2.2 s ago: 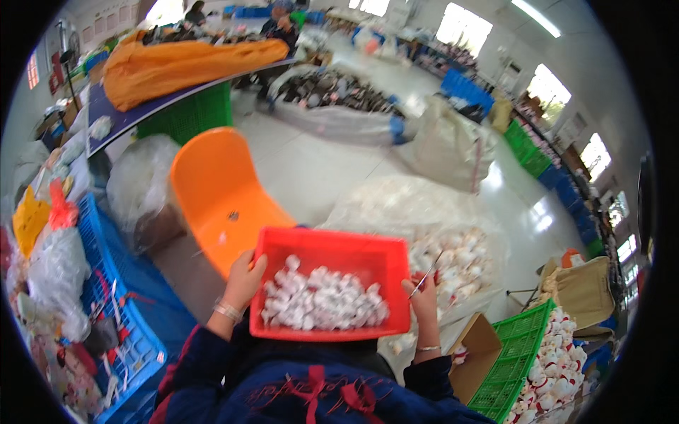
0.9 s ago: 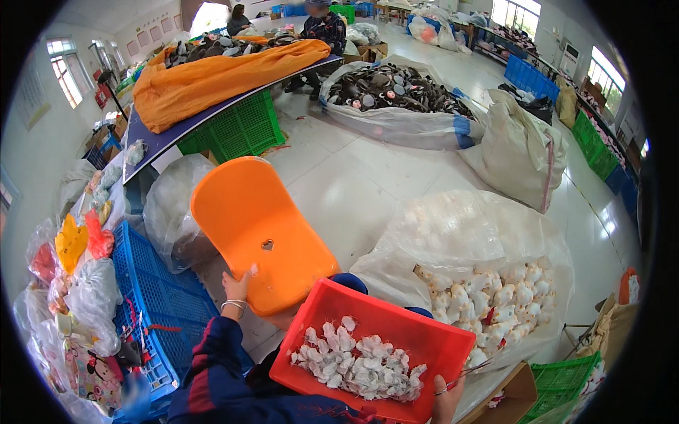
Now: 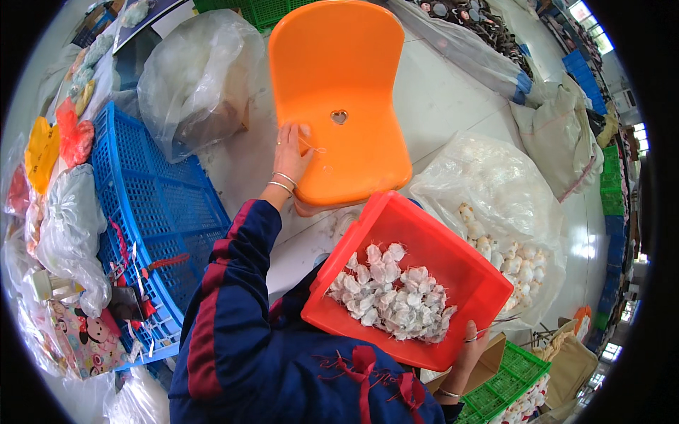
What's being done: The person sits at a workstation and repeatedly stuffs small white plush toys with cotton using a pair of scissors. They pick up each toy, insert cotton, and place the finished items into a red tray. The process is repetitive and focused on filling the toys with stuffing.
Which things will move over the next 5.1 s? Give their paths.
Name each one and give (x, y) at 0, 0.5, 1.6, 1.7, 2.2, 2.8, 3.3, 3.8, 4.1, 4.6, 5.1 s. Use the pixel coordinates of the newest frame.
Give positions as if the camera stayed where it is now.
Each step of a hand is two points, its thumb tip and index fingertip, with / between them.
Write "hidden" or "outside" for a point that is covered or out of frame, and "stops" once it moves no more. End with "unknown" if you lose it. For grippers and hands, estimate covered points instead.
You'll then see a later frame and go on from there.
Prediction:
red plastic tray: (405, 280) (401, 272) (411, 286) (407, 288) (407, 285) (415, 249) (429, 238) (424, 248) (402, 256) (425, 227) (449, 238)
long metal scissors: (490, 329) (481, 317) (494, 320) (492, 323) (485, 327) (487, 308) (494, 301) (498, 301) (497, 299) (496, 294) (507, 306)
small metal scissors: (312, 147) (240, 130) hidden hidden hidden hidden hidden hidden hidden hidden hidden
orange plastic chair: (339, 106) (339, 106) (339, 106) (339, 106) (339, 106) (328, 105) (337, 107) (354, 89) stops
pile of small white fabric pieces: (393, 296) (383, 286) (392, 292) (390, 294) (388, 296) (400, 256) (409, 252) (406, 260) (383, 274) (404, 238) (432, 245)
left hand: (309, 148)/(296, 124) (246, 153)/(240, 155) (234, 117)/(221, 112) (242, 126)/(230, 120) (321, 217)/(316, 213) (294, 223)/(290, 225) (307, 178)/(296, 171) (316, 162)/(309, 156) (275, 216)/(269, 219) (300, 222)/(295, 222) (248, 114)/(247, 114)
right hand: (472, 322)/(481, 309) (462, 313)/(477, 299) (473, 321)/(485, 309) (473, 320)/(484, 307) (473, 316)/(481, 303) (470, 303)/(481, 291) (479, 297)/(489, 282) (479, 295)/(489, 281) (463, 307)/(475, 298) (480, 288)/(489, 275) (488, 297)/(495, 285)

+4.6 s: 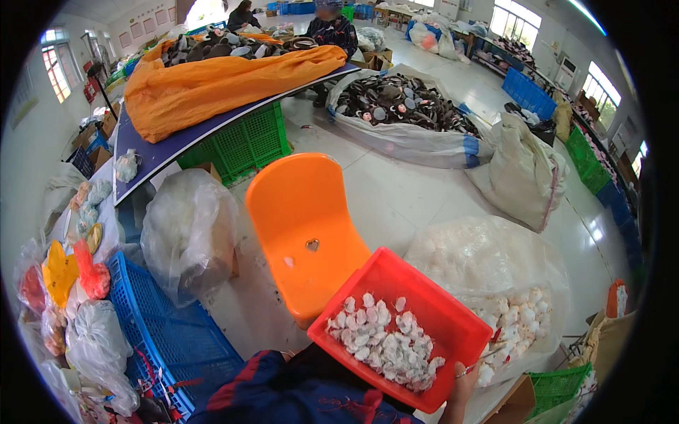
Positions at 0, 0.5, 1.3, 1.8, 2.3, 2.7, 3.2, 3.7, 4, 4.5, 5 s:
red plastic tray: (401, 329) (430, 327) (418, 326) (413, 318) stops
long metal scissors: (481, 359) (501, 361) (503, 338) (401, 353) (436, 355) (452, 379) (443, 368) (424, 363) (401, 357) outside outside
clear plastic bag of cotton: (189, 235) (196, 233) (208, 243) (221, 289) stops
brown cardboard box: (207, 233) (207, 251) (217, 237) (238, 263) stops
pile of small white fabric pieces: (384, 342) (418, 337) (406, 337) (388, 327) stops
left hand: (298, 345)/(295, 345) (236, 261)/(236, 260) (244, 280)/(234, 276) (377, 358)/(400, 337) (443, 362)/(450, 365) (439, 380)/(445, 373) (433, 377)/(452, 367) (420, 364)/(426, 367) (390, 361)/(394, 368) outside outside
right hand: (460, 362)/(471, 346) (477, 363)/(485, 349) (490, 345)/(495, 335) (384, 370)/(391, 358) (417, 387)/(444, 367) (459, 384)/(467, 375) (468, 387)/(464, 377) (448, 382)/(446, 377) (439, 390)/(434, 383) (441, 382)/(444, 378) (449, 375)/(445, 370)

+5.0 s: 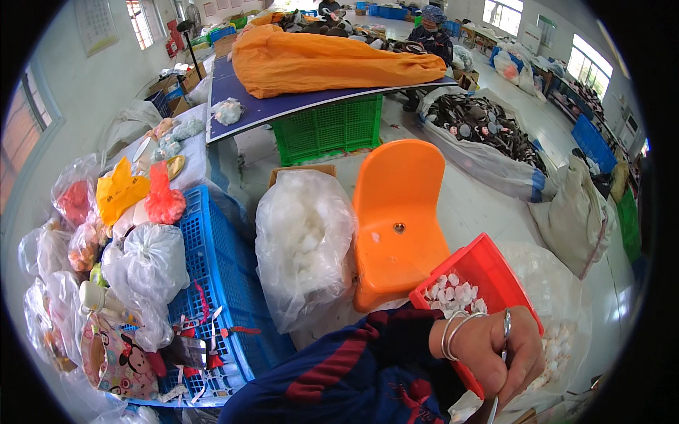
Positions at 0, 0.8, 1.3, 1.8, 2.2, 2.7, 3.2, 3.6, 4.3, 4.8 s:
long metal scissors: (501, 371) (488, 373) (471, 368) (496, 369) (501, 359) (516, 255) (497, 370) (496, 388) (504, 384) (494, 374)
left hand: (493, 397)/(500, 393) (473, 395)/(485, 396) (455, 390)/(466, 395) (480, 364)/(495, 371) (501, 335)/(502, 340) (511, 245)/(515, 253) (496, 358)/(495, 363) (488, 398)/(481, 401) (502, 408)/(497, 412) (490, 404)/(490, 407)
right hand: (504, 361)/(500, 357) (502, 359)/(500, 353) (502, 362)/(499, 362) (503, 364)/(496, 362) (501, 368)/(495, 366) (492, 366)/(488, 363) (493, 370)/(489, 366) (496, 372)/(491, 371) (487, 367)/(489, 359) (487, 366)/(489, 357)

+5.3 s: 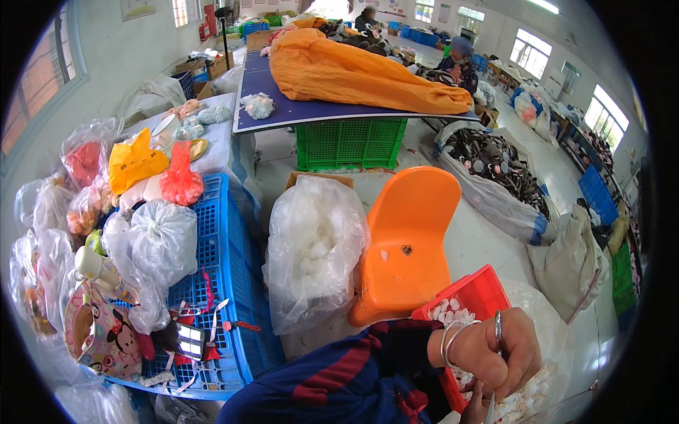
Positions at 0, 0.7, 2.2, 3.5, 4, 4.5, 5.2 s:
long metal scissors: (496, 371) (485, 373) (494, 353) (525, 381) (413, 315) (449, 352) (445, 373)
clump of white cotton: hidden hidden hidden (284, 258) (302, 254) (295, 181) (466, 313)
pile of small white fabric pieces: (451, 320) (451, 320) (451, 320) (451, 320) (458, 341) (480, 363) (480, 369)
left hand: (495, 390)/(488, 397) (480, 394)/(478, 400) (475, 366)/(493, 338) (294, 294)/(295, 288) (294, 234)/(299, 225) (284, 160)/(290, 149) (459, 287)/(485, 277)
right hand: (473, 385)/(474, 378) (470, 385)/(473, 376) (492, 364)/(494, 347) (502, 385)/(513, 381) (422, 329)/(425, 313) (453, 363)/(459, 347) (445, 383)/(449, 371)

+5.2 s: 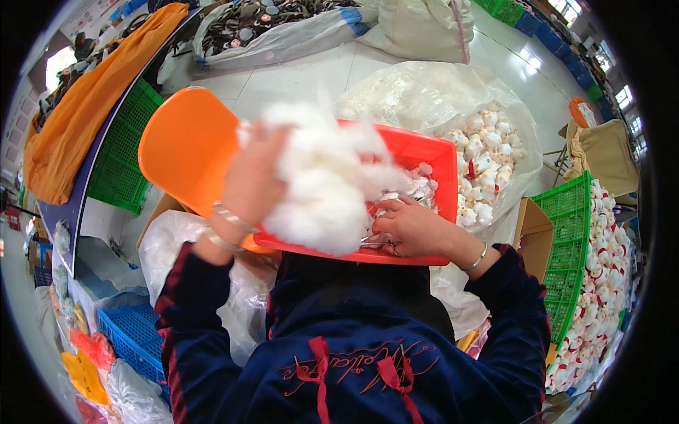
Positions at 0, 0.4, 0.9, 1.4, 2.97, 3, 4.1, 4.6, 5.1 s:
long metal scissors: (377, 240) (437, 225) (441, 213) (464, 206) (367, 209) (361, 206) outside stops
clump of white cotton: (318, 180) (328, 192) (294, 173) (305, 173) stops
pile of small white fabric pieces: (405, 207) (388, 202) stops
left hand: (277, 172)/(290, 135) (308, 198)/(309, 148) (321, 223)/(321, 215) (365, 216)/(367, 204) (383, 201)/(390, 179) (378, 195)/(385, 173) outside outside outside
right hand: (389, 247)/(378, 234) (419, 243)/(420, 223) (420, 230)/(421, 220) (433, 219)/(436, 204) (398, 248)/(390, 212) (399, 245)/(393, 210) (429, 240)/(424, 240) (424, 237)/(423, 238) (422, 239)/(420, 241)

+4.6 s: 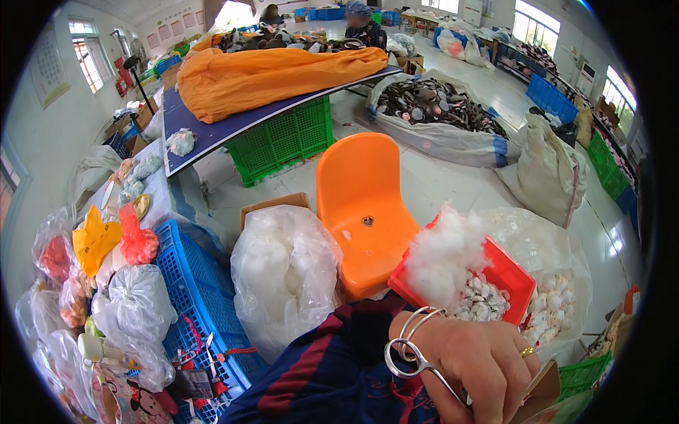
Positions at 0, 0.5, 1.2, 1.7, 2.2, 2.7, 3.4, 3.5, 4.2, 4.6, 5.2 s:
long metal scissors: (437, 376) (436, 377) (439, 373) (429, 381) (421, 384) (405, 382) (421, 377) (419, 378) (400, 385) (392, 380) (406, 378)
right hand: (494, 334)/(493, 335) (490, 337)/(487, 338) (487, 334)/(485, 334) (485, 337)/(484, 336) (483, 338)/(482, 336) (484, 335)/(483, 332) (482, 335)/(483, 331) (482, 335)/(482, 332) (483, 334)/(481, 333) (482, 335)/(480, 333) (479, 332)/(478, 328)

